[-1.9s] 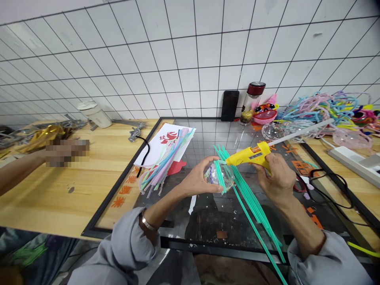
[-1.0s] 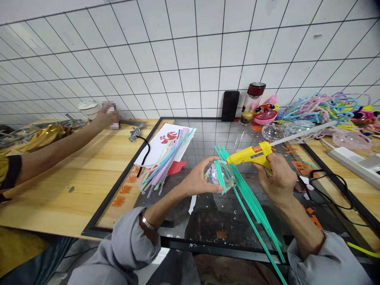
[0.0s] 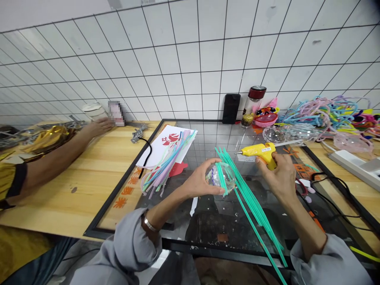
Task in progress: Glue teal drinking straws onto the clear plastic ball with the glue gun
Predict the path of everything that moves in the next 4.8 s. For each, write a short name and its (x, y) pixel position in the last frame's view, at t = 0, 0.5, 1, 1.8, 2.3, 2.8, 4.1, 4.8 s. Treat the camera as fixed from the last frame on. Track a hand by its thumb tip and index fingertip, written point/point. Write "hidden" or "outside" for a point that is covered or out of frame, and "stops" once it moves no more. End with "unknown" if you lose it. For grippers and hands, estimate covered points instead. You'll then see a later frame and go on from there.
right hand: (257, 159)/(264, 157) (258, 160)/(269, 162) (260, 155)/(259, 154) (232, 170)/(227, 168) (230, 176)/(225, 175) stops

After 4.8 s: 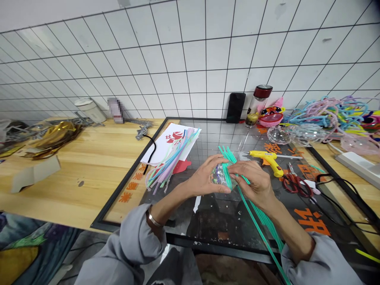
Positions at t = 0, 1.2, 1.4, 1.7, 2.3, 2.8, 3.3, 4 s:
left hand: (231, 196)/(230, 163) (226, 186)/(222, 157) (226, 184)/(222, 157) (226, 182)/(222, 158) (221, 174)/(219, 156) (225, 180)/(220, 156) (227, 189)/(224, 159) (224, 195)/(227, 163)
right hand: (234, 176)/(228, 174) (239, 169)/(238, 157) (236, 171)/(234, 160) (237, 171)/(235, 163) (237, 174)/(234, 170) (238, 174)/(233, 177) (239, 169)/(237, 176) (235, 174)/(233, 165)

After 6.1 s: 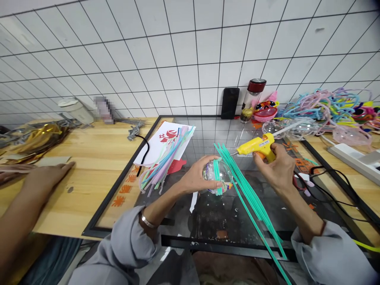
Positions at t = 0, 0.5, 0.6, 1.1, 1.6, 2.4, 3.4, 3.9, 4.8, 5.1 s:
yellow glue gun: (258, 146) (254, 153) stops
right hand: (255, 153)/(265, 148) (251, 160)/(260, 159) (251, 159)/(260, 159) (250, 161)/(258, 159) stops

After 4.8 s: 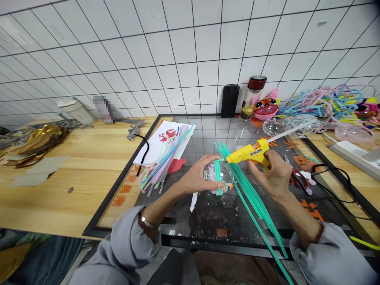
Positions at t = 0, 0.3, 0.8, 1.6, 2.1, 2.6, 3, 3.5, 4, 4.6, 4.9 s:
right hand: (250, 160)/(258, 160) (250, 160)/(258, 160) (249, 160)/(258, 160) (250, 160)/(258, 159) (250, 160)/(258, 160) (250, 160)/(258, 160) (251, 160)/(257, 160) (250, 159)/(258, 159) (251, 156)/(258, 160) (247, 152)/(259, 154) (237, 154)/(230, 148)

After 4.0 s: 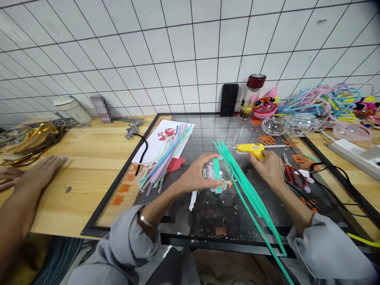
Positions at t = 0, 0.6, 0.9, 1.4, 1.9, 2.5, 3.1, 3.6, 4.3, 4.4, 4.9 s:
left hand: (222, 184)/(221, 158) (222, 184)/(220, 157) (222, 184)/(221, 157) (224, 185)/(222, 158) (224, 184)/(223, 157) (225, 185)/(221, 155) (224, 185)/(222, 161) (225, 187)/(223, 161) (223, 194)/(224, 160) (224, 194)/(224, 160) (222, 188)/(222, 158)
right hand: (250, 155)/(257, 159) (246, 151)/(258, 153) (236, 153)/(229, 147) (225, 163)/(220, 163) (226, 168)/(221, 169) (226, 169)/(220, 170) (225, 170)/(221, 170) (226, 168)/(222, 168) (228, 168)/(223, 168) (229, 168)/(223, 168) (255, 145)/(257, 144)

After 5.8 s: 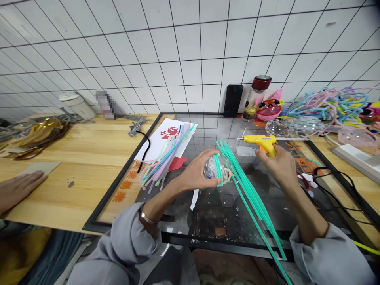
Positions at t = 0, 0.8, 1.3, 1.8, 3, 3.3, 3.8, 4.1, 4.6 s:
yellow glue gun: (262, 142) (254, 149) stops
right hand: (258, 151)/(264, 152) (249, 159)/(260, 162) (251, 159)/(259, 162) (251, 159)/(260, 163) (253, 160)/(262, 165) (254, 160)/(263, 166) stops

